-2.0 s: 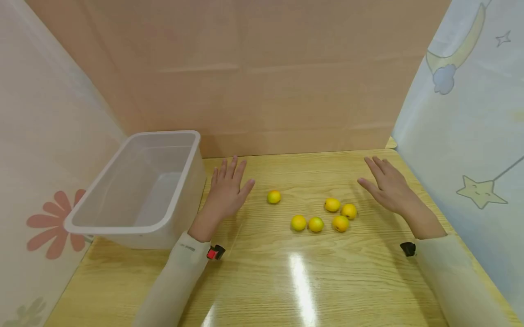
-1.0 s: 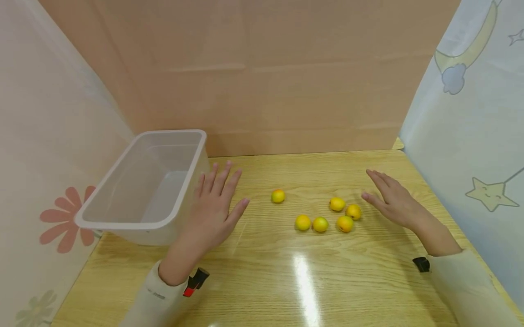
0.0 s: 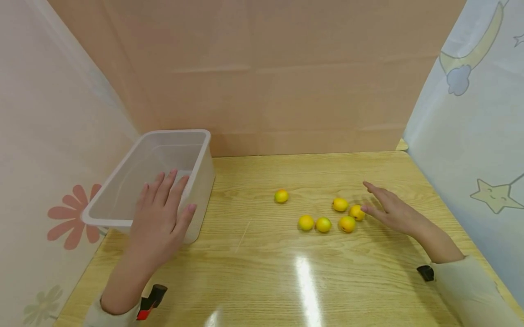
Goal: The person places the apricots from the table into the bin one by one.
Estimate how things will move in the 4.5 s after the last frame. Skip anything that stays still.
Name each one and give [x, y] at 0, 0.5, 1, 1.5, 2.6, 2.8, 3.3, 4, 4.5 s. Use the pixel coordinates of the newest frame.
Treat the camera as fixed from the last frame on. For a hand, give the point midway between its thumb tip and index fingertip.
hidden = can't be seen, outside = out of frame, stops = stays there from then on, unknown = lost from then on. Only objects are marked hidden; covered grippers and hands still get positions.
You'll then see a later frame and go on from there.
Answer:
yellow apricot: [357, 213] [357, 213] [357, 213] [357, 213] [359, 207] [359, 202] [347, 186] [323, 175] [308, 170]
left hand: [191, 192] [149, 195] [122, 198] [109, 193] [111, 195] [111, 195] [115, 195] stops
right hand: [370, 197] [366, 206] [364, 211] [363, 213] [365, 209] [366, 205] [354, 189] [329, 178] [315, 173]

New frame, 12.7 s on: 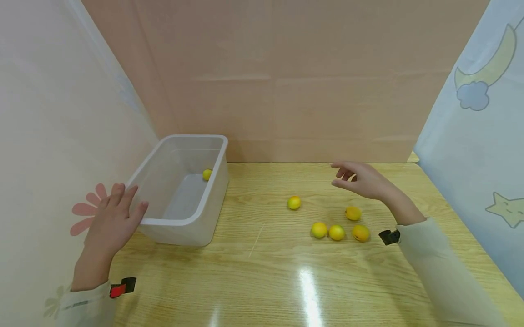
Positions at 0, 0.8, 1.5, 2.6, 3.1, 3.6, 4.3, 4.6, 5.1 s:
right hand: [338, 177] [358, 187] [364, 202] [363, 209] [361, 212] [361, 213] [358, 215] [358, 213] [357, 207]

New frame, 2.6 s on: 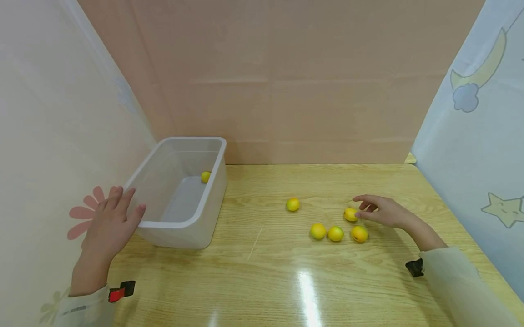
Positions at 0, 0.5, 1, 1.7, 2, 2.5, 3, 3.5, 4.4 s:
yellow apricot: [350, 214] [350, 214] [350, 214] [351, 214] [351, 212] [349, 207] [340, 198] [327, 194] [305, 184]
right hand: [361, 210] [359, 213] [358, 214] [356, 216] [356, 214] [355, 208] [345, 200] [333, 195] [309, 187]

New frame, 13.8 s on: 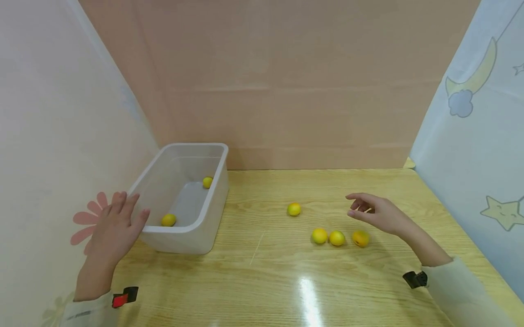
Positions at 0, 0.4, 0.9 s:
right hand: [354, 208] [363, 213] [370, 222]

